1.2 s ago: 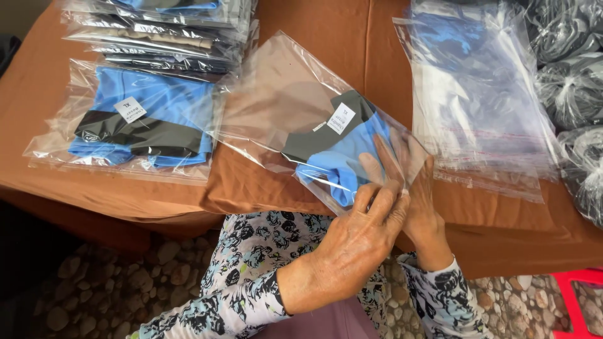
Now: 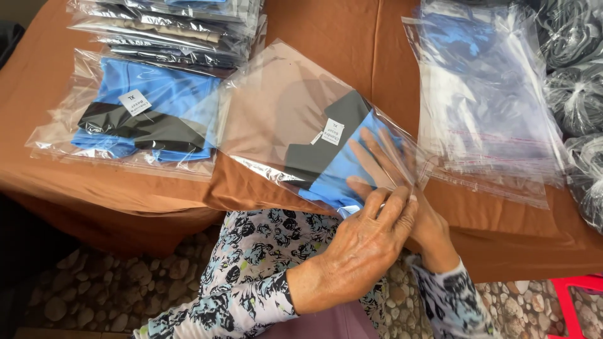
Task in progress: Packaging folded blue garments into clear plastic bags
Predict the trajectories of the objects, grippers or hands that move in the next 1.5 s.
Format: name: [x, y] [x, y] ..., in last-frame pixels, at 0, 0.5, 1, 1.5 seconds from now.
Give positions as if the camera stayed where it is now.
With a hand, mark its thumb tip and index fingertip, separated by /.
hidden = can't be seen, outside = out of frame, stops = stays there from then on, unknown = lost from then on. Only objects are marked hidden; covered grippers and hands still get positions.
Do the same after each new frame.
clear plastic bag: [316, 132] [311, 133] [314, 148] [331, 166]
folded blue garment with black waistband: [344, 155] [325, 150] [328, 159] [347, 170]
left hand: [392, 238]/[413, 196] [389, 243]/[413, 202] [410, 253]/[434, 219] [331, 253]/[338, 200]
right hand: [350, 187]/[353, 147] [333, 189]/[341, 149] [418, 184]/[425, 160] [451, 138]/[452, 135]

